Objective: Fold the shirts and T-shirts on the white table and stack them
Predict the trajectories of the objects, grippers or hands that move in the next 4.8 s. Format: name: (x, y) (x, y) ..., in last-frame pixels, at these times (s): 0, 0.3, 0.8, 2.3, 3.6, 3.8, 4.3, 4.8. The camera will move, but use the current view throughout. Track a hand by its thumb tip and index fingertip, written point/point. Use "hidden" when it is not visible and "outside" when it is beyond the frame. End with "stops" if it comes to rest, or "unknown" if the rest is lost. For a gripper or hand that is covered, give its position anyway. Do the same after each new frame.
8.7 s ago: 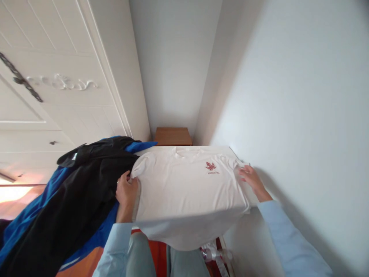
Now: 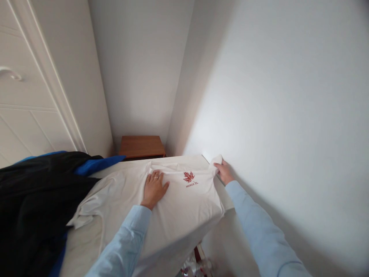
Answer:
white T-shirt with red maple leaf logo: (163, 222) (163, 218) (169, 212) (171, 218) (175, 215) (171, 214) (173, 214) (173, 224)
left hand: (166, 182)/(163, 174) (165, 175)/(159, 172) (169, 169)/(168, 164) (183, 180)/(179, 173) (182, 181)/(180, 174) (181, 181)/(179, 173) (94, 200)/(98, 192) (94, 201)/(95, 200)
right hand: (213, 165)/(215, 161) (213, 156)/(215, 152) (210, 163)/(212, 160) (201, 175)/(198, 176) (186, 171)/(186, 165) (186, 171)/(186, 165) (189, 171)/(187, 165) (149, 197)/(139, 185)

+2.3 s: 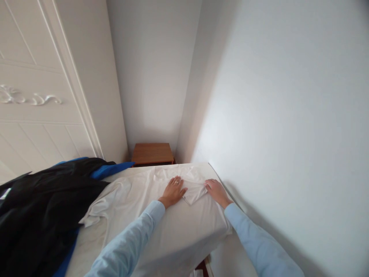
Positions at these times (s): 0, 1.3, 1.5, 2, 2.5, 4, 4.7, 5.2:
left hand: (186, 188)/(184, 180) (185, 190)/(184, 181) (184, 189)/(183, 180) (103, 201)/(108, 194) (103, 202)/(104, 201) (135, 169)/(134, 173) (125, 218)/(128, 207) (125, 216)/(125, 207)
right hand: (205, 184)/(202, 185) (191, 179)/(192, 172) (191, 179)/(191, 172) (194, 179)/(193, 173) (152, 203)/(143, 190) unknown

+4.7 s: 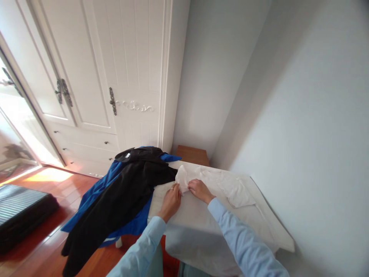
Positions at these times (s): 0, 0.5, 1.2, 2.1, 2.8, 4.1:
white T-shirt with red maple leaf logo: (214, 218) (215, 216) (206, 213) (213, 217) stops
right hand: (191, 189)/(188, 189) (204, 184)/(198, 182) (182, 166)/(182, 163) (202, 188)/(194, 185) (195, 178)/(195, 179) (188, 182)/(190, 175)

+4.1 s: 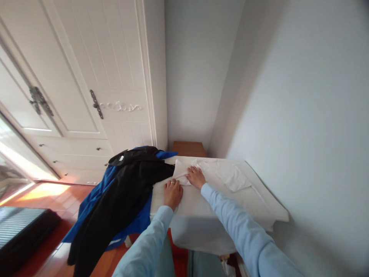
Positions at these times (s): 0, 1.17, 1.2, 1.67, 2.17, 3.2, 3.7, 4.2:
white T-shirt with red maple leaf logo: (213, 203) (214, 205) (213, 206) (214, 213) (211, 212) (223, 232) (228, 195) (210, 187)
left hand: (180, 187)/(180, 185) (181, 236)/(180, 235) (181, 236)/(180, 237) (175, 246)/(174, 256) (181, 262)/(179, 261) (163, 257)/(160, 241) (165, 177)/(164, 172) unknown
right hand: (186, 175)/(187, 169) (248, 243)/(247, 235) (248, 243)/(247, 236) (264, 256)/(260, 251) outside/(252, 269) outside/(327, 273) (309, 195)/(303, 191) (233, 165)/(235, 159)

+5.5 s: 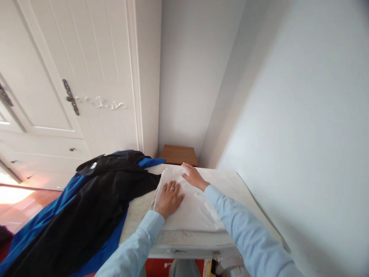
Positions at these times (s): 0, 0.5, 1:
right hand: (181, 173)/(180, 165) (162, 174)/(162, 168) (196, 203)/(196, 187)

